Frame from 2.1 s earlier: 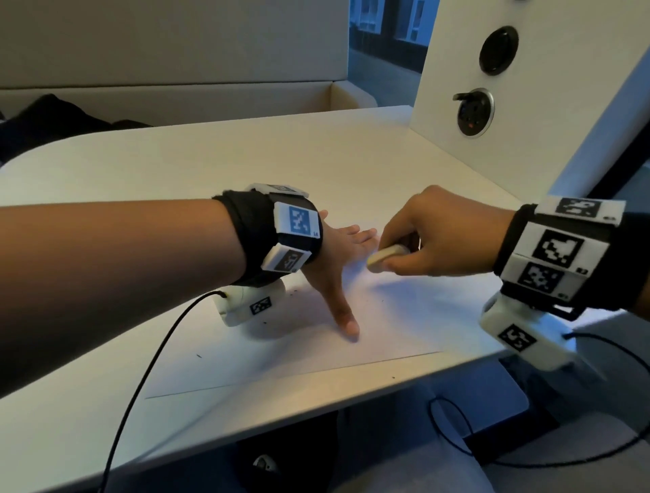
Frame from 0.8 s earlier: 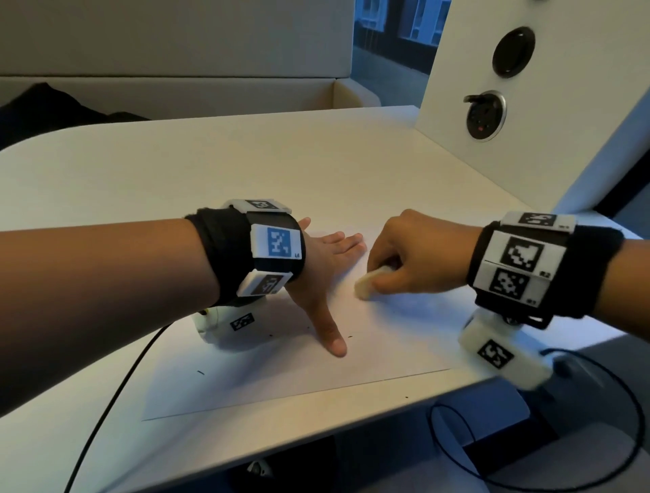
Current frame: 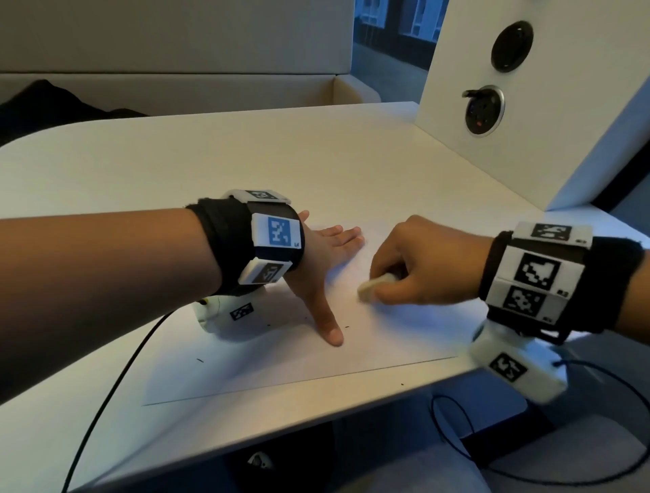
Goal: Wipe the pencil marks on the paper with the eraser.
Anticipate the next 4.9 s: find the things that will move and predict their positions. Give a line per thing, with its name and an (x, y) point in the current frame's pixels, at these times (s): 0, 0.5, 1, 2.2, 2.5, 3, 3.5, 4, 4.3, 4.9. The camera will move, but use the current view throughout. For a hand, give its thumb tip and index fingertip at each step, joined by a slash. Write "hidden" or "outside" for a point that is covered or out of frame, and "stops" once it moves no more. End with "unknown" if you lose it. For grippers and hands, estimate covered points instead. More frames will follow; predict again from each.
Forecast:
white eraser: (375, 287) (384, 282) (340, 236) (310, 269) (316, 269) (323, 278) (337, 249) (333, 277) (336, 274) (338, 280)
left hand: (338, 337)/(359, 231) (339, 338)/(362, 233) (317, 322)/(333, 218) (318, 324)/(337, 233) (316, 326)/(332, 224) (316, 327)/(326, 221) stops
right hand: (359, 291)/(388, 296) (370, 285)/(385, 290) (326, 239)/(340, 242) (300, 272)/(317, 273) (304, 274)/(325, 273) (311, 282)/(335, 284) (319, 255)/(354, 252) (317, 280)/(351, 276) (321, 278)/(345, 275) (322, 288)/(343, 284)

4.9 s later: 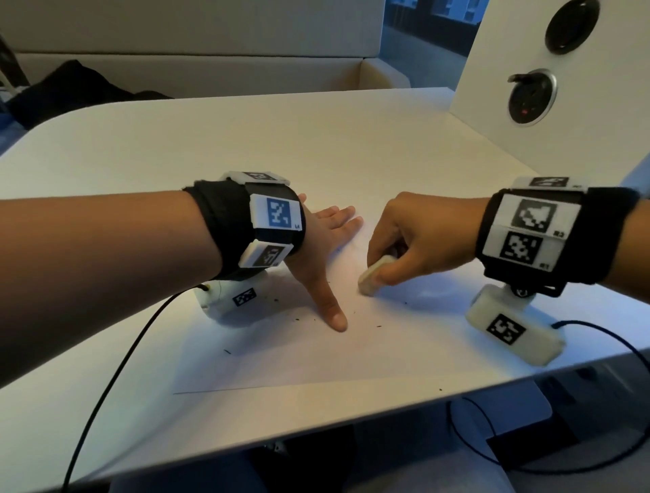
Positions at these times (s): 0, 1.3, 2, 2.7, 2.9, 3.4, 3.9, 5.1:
white eraser: (374, 275) (345, 253) (351, 273) (368, 276) (374, 243) (407, 215) (383, 248) (384, 274)
left hand: (344, 324)/(357, 212) (335, 323)/(348, 218) (333, 325)/(344, 211) (331, 325)/(344, 212) (329, 326)/(344, 214) (367, 292)/(379, 195) (373, 314)/(396, 217) (371, 316)/(386, 213)
right hand: (357, 283)/(377, 279) (334, 255)/(361, 259) (337, 284)/(363, 279) (356, 287)/(375, 280) (359, 252)/(373, 250) (403, 219)/(409, 224) (369, 251)/(396, 257) (371, 279)/(392, 280)

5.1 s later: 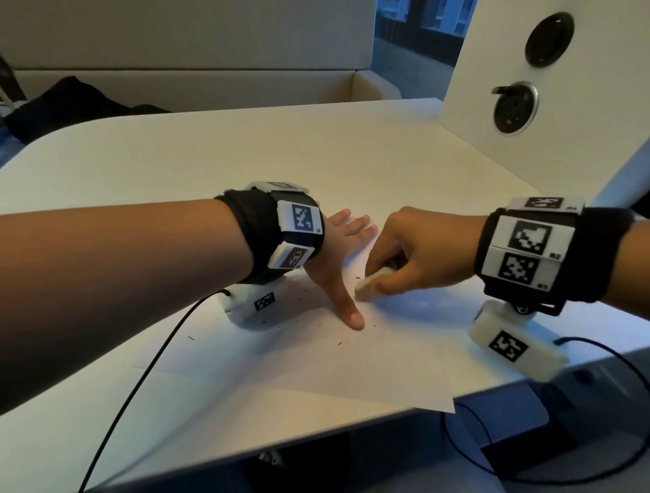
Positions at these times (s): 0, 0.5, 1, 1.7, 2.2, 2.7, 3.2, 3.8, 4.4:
white eraser: (371, 283) (385, 251) (378, 282) (391, 277) (396, 276) (397, 261) (413, 296) (362, 241) (358, 238)
white sheet of paper: (317, 306) (317, 306) (317, 306) (317, 306) (317, 306) (313, 306) (302, 312) (313, 304) (313, 304)
left hand: (360, 324)/(374, 222) (358, 323)/(373, 220) (356, 326)/(372, 222) (356, 325)/(373, 221) (356, 324)/(374, 220) (346, 326)/(379, 225) (348, 305)/(336, 229) (355, 312)/(345, 212) (357, 311)/(346, 212)
right hand: (358, 288)/(379, 288) (366, 256)/(400, 253) (364, 286)/(395, 283) (377, 280)/(397, 278) (381, 283)/(404, 283) (393, 262)/(391, 262) (397, 296)/(428, 307) (350, 245)/(380, 252) (347, 242)/(371, 247)

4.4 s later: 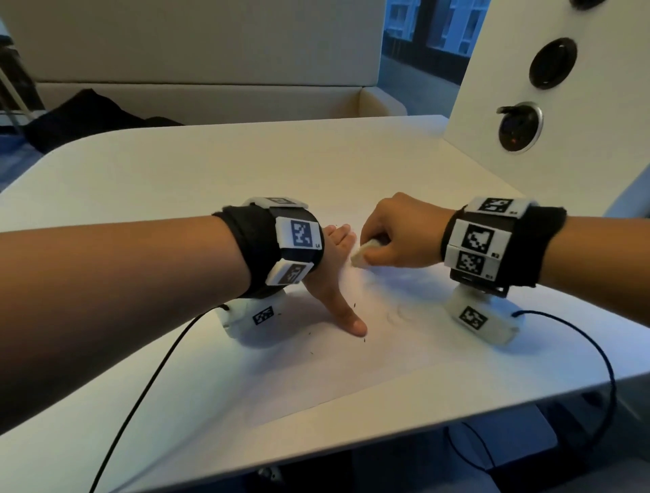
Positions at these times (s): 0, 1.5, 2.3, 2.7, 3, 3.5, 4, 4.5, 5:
white eraser: (364, 253) (378, 288) (397, 277) (400, 262) (379, 264) (355, 277) (375, 254) (403, 273) (400, 289)
left hand: (361, 326)/(352, 226) (359, 333)/(363, 231) (358, 333)/(364, 231) (360, 332)/(364, 232) (358, 332)/(362, 232) (360, 331)/(366, 242) (357, 332)/(360, 231) (374, 340)/(389, 226) (383, 369)/(413, 264)
right hand: (352, 257)/(376, 262) (365, 294)/(391, 292) (385, 281)/(401, 280) (385, 268)/(408, 268) (367, 270)/(392, 268) (346, 281)/(370, 283) (361, 259)/(384, 262) (393, 278)/(399, 280) (381, 293)/(407, 296)

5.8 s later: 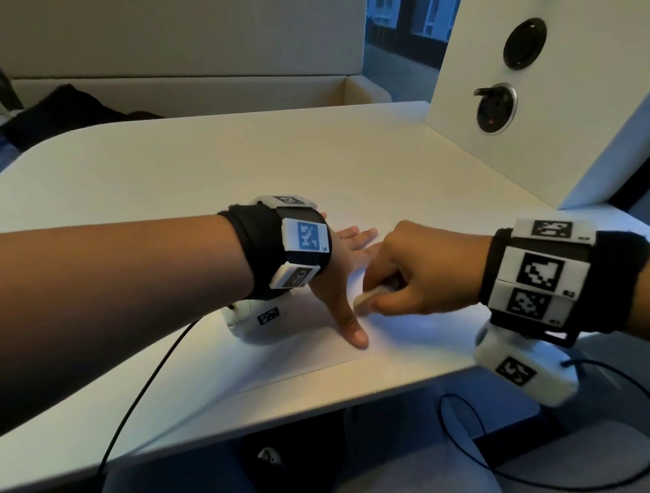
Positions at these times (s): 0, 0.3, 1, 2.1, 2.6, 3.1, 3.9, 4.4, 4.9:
white eraser: (369, 299) (378, 293) (385, 300) (396, 272) (388, 302) (374, 268) (382, 292) (398, 280) (400, 285)
right hand: (355, 301)/(391, 303) (364, 296)/(397, 297) (371, 305)/(399, 301) (381, 275)/(415, 272) (375, 303)/(413, 304) (360, 273)/(386, 276) (368, 296)/(390, 295) (382, 286)/(415, 287) (385, 290)/(415, 289)

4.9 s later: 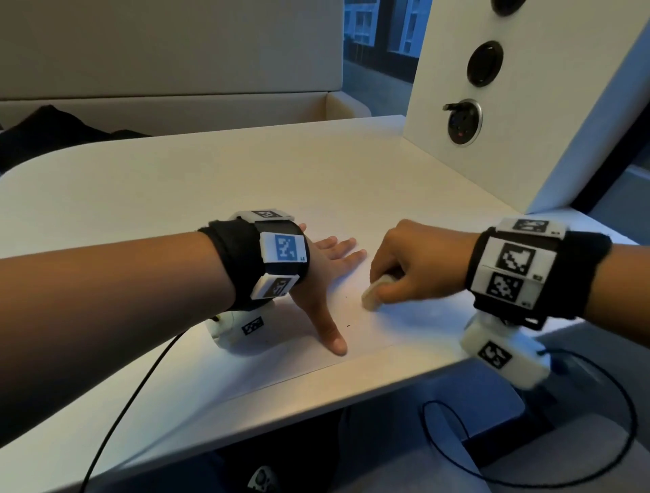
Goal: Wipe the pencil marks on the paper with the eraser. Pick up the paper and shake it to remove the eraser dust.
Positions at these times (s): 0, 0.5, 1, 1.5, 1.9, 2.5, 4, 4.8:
white eraser: (376, 292) (374, 291) (375, 283) (345, 245) (331, 259) (342, 265) (396, 185) hidden
left hand: (340, 349)/(361, 246) (340, 348)/(361, 245) (340, 342)/(357, 238) (320, 325)/(327, 228) (322, 326)/(328, 230) (320, 327)/(325, 229) (329, 290)/(321, 220) (246, 264)/(208, 244)
right hand: (361, 297)/(390, 294) (362, 293)/(397, 293) (363, 287)/(380, 292) (335, 244)/(356, 249) (320, 264)/(347, 265) (327, 268)/(358, 269) (390, 187)/(396, 186) (339, 282)/(368, 254)

